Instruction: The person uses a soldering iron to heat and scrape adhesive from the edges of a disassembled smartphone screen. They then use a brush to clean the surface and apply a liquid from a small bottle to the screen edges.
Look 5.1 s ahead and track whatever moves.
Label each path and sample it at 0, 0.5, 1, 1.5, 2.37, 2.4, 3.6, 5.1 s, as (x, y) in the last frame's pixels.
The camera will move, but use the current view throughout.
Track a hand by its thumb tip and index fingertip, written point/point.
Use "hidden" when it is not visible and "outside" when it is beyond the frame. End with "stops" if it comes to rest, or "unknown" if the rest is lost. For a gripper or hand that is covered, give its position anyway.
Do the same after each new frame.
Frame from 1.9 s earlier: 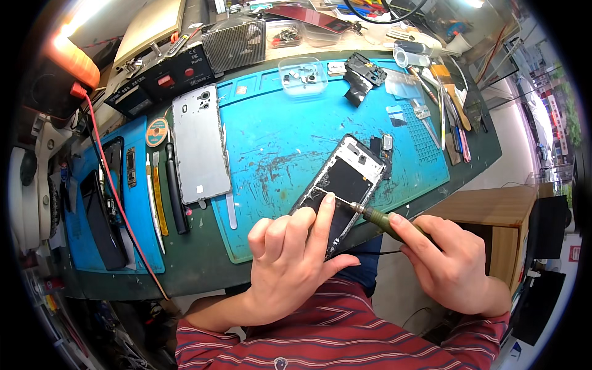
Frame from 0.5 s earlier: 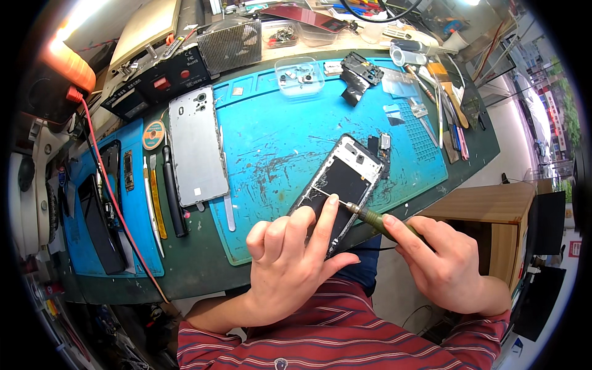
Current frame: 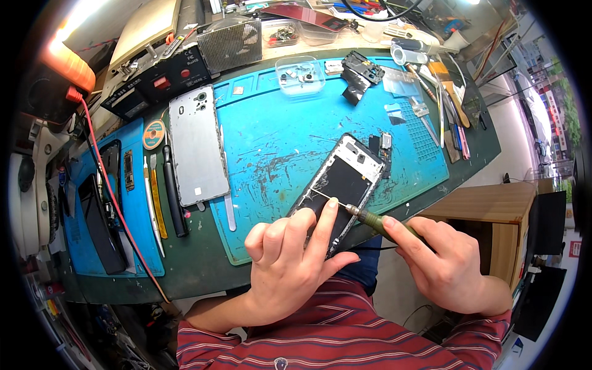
green-handled corded tool with thin metal tip: (377, 223) (377, 224) (376, 224) (376, 225) (384, 274) (384, 276) (376, 224) (375, 224)
left hand: (351, 260)/(329, 207) (348, 257)/(329, 207) (348, 256)/(328, 207) (347, 256)/(329, 207) (291, 264)/(306, 258) (289, 267)/(305, 262) (321, 271)/(274, 201) (324, 269)/(277, 203)
right hand: (410, 250)/(385, 220) (411, 251)/(386, 220) (412, 252)/(385, 221) (412, 253)/(385, 222) (416, 278)/(391, 271) (417, 279)/(391, 272) (410, 246)/(384, 221) (412, 246)/(384, 221)

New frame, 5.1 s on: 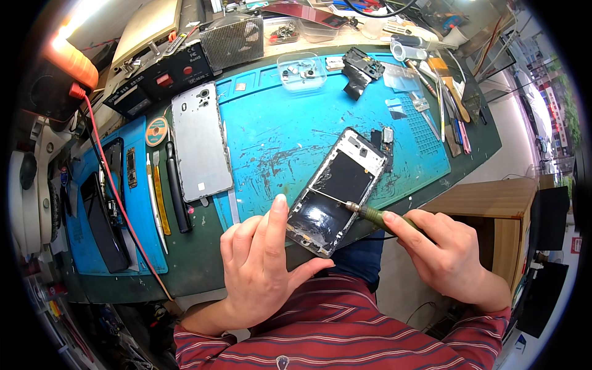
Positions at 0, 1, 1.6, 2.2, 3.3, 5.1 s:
green-handled corded tool with thin metal tip: (378, 218) (375, 279) (381, 225) (375, 221) (378, 222) (372, 228)
left hand: (328, 264)/(280, 197) (284, 277)/(287, 276) (313, 310)/(323, 298) (303, 255)/(283, 205) (302, 254)/(284, 203) unknown
right hand: (415, 240)/(387, 214) (411, 277)/(384, 278) (418, 248)/(393, 226) (413, 245)/(383, 219) (414, 245)/(386, 219) (409, 253)/(381, 225)

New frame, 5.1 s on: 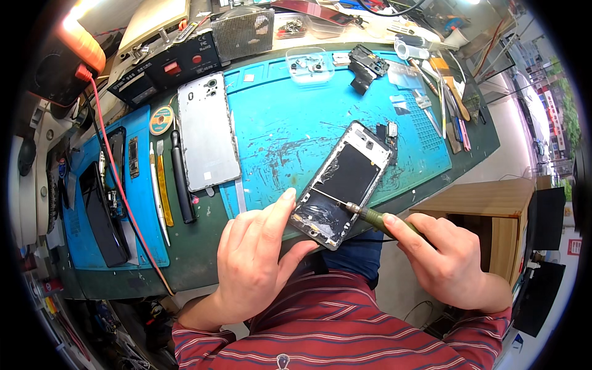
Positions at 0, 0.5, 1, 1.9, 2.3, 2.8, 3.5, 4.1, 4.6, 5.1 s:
green-handled corded tool with thin metal tip: (377, 220) (376, 221) (376, 222) (377, 218) (375, 223) (374, 222) (369, 228) (366, 231) (365, 230) (370, 223)
right hand: (413, 245)/(387, 216) (414, 248)/(386, 219) (412, 248)/(385, 220) (412, 246)/(386, 216) (411, 248)/(385, 218) (406, 247)/(382, 220) (403, 250)/(378, 225) (402, 254)/(375, 229) (402, 254)/(376, 229) (406, 249)/(379, 224)

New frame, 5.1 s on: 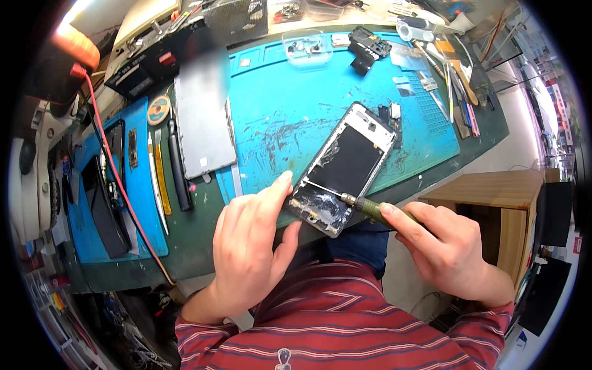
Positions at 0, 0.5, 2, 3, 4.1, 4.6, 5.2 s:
green-handled corded tool with thin metal tip: (374, 210) (387, 203) (380, 198) (371, 205) (393, 205) (432, 193) (495, 199)
left hand: (288, 225)/(288, 173) (266, 210)/(280, 166) (263, 212)/(267, 167) (268, 208)/(264, 164) (283, 168)/(277, 168) (268, 300)/(256, 301) (400, 280)/(403, 259)
right hand: (411, 238)/(382, 211) (411, 231)/(393, 200) (407, 230)/(391, 196) (400, 231)/(382, 203) (408, 235)/(407, 201) (435, 224)/(445, 191) (482, 224)/(501, 197)

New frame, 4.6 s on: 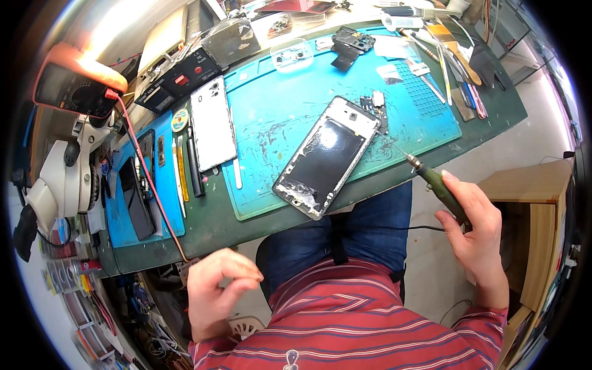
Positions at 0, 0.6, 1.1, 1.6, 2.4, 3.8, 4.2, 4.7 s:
green-handled corded tool with thin metal tip: (432, 179) (511, 185) (473, 183) (365, 171) (362, 180) stops
disassembled smartphone frame with black centre: (328, 155) (328, 155) (334, 146) (321, 149) stops
left hand: (260, 278)/(250, 279) (394, 272)/(395, 247) (337, 186)/(301, 119) (328, 212)/(248, 155) stops
right hand: (440, 214)/(443, 175) (499, 215)/(517, 182) (470, 211)/(480, 173) (406, 193)/(374, 164) (407, 204)/(371, 175) (407, 208)/(362, 180) stops

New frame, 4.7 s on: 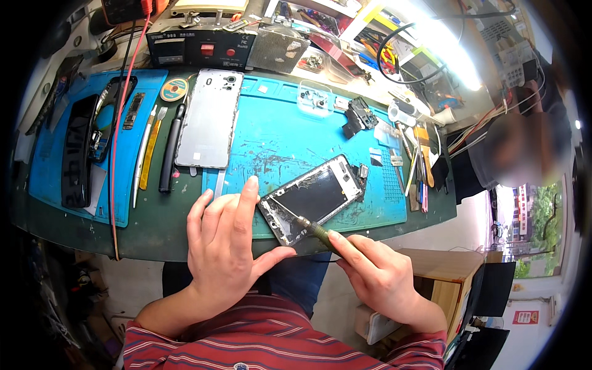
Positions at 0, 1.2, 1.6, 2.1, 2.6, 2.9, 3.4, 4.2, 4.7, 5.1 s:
green-handled corded tool with thin metal tip: (321, 234) (315, 239) (317, 241) (319, 240) (315, 244) (314, 245) (316, 244) (321, 244) (321, 239) (319, 237)
right hand: (353, 264)/(331, 233) (351, 266)/(328, 237) (349, 266)/(329, 238) (346, 269)/(332, 239) (341, 273)/(327, 242) (334, 278)/(323, 243) (336, 276)/(325, 240) (339, 273)/(328, 238) (339, 272)/(328, 235) (338, 270)/(331, 233)

